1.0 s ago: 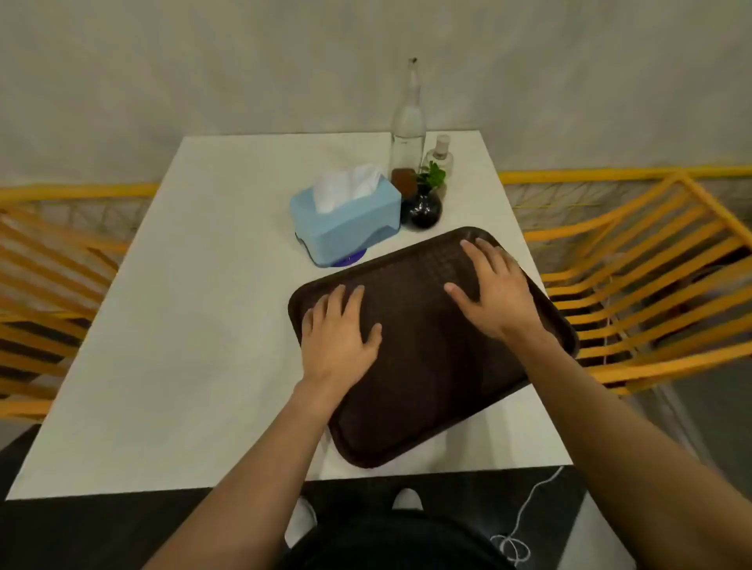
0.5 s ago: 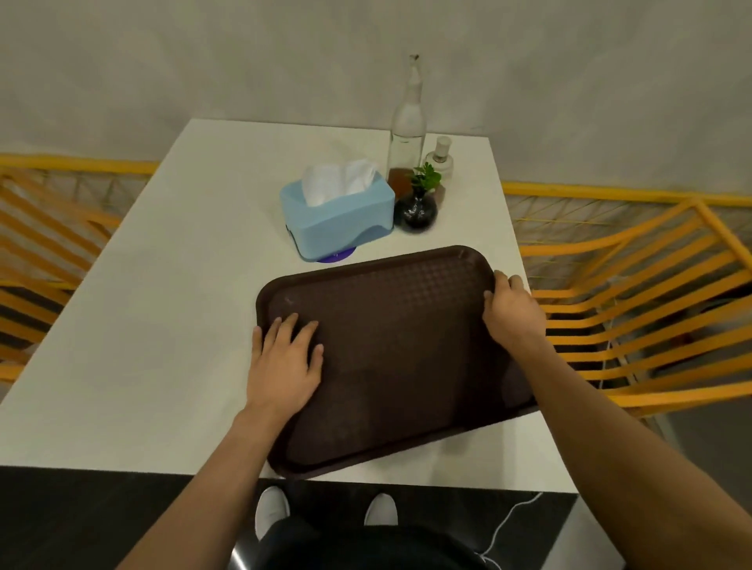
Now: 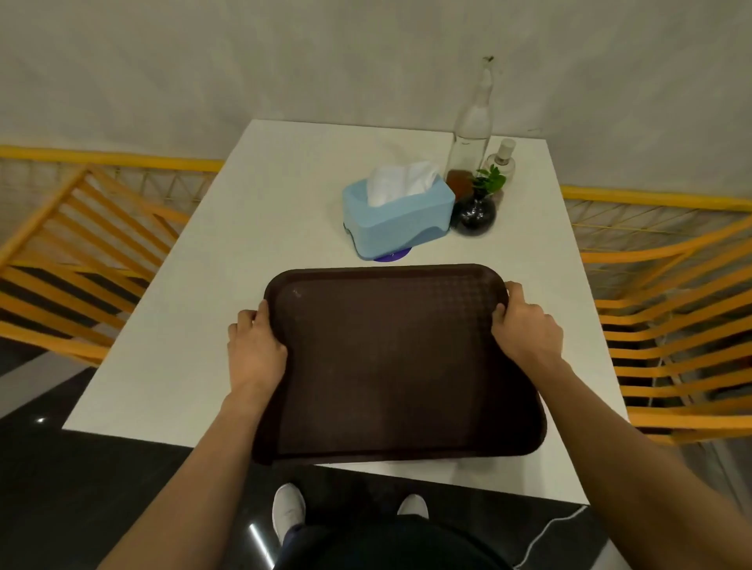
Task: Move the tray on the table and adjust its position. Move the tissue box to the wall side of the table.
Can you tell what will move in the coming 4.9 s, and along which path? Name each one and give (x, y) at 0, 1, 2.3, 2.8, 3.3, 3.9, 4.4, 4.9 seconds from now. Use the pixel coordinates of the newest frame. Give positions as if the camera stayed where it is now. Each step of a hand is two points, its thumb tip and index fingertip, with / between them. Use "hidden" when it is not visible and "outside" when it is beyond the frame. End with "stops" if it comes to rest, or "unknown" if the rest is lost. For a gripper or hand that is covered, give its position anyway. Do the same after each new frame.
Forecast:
dark brown plastic tray: (395, 358) (341, 359) (290, 301) (296, 296) (295, 292) (296, 293) (278, 293) (285, 259)
left hand: (263, 341)/(260, 305) (241, 352)/(231, 322) (176, 272)/(181, 241) (177, 259)/(176, 238) (173, 255)/(175, 233) (171, 256)/(172, 234) (206, 240)/(200, 207) (361, 245)/(326, 181)
right hand: (501, 305)/(511, 289) (367, 283)/(371, 269) (305, 285)/(313, 264) (327, 266)/(341, 251) (321, 266)/(339, 251) (318, 267)/(338, 253) (335, 254)/(345, 258) (420, 204)/(458, 192)

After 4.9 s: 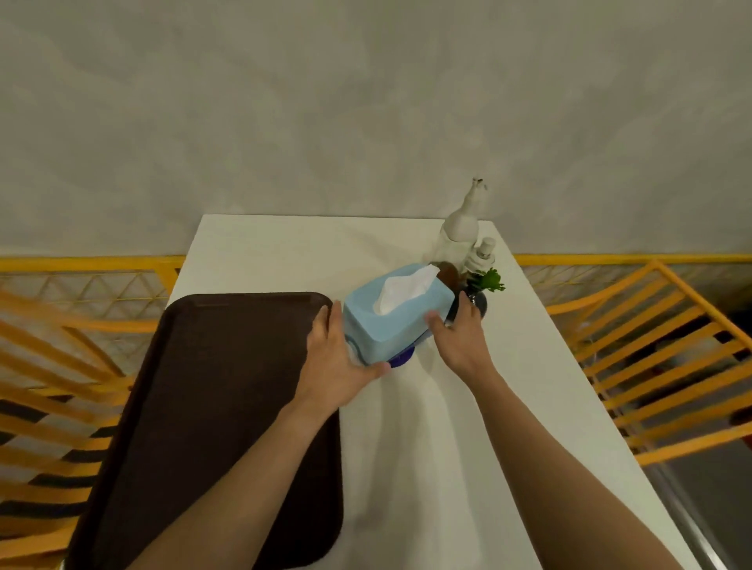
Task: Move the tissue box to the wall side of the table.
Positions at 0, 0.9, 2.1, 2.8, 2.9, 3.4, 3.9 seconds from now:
light blue tissue box: (396, 313) (369, 274) (279, 253) (243, 233) (242, 228) (241, 219) (240, 217)
left hand: (391, 366)/(336, 297) (377, 297)/(348, 273) (257, 256)/(236, 234) (208, 237)/(191, 212) (202, 235)/(187, 207) (199, 225)/(190, 201) (198, 222)/(190, 207)
right hand: (431, 310)/(459, 291) (400, 260)/(413, 243) (286, 259)/(312, 242) (256, 232)/(272, 215) (255, 229)/(273, 212) (256, 219)/(271, 203) (253, 217)/(270, 200)

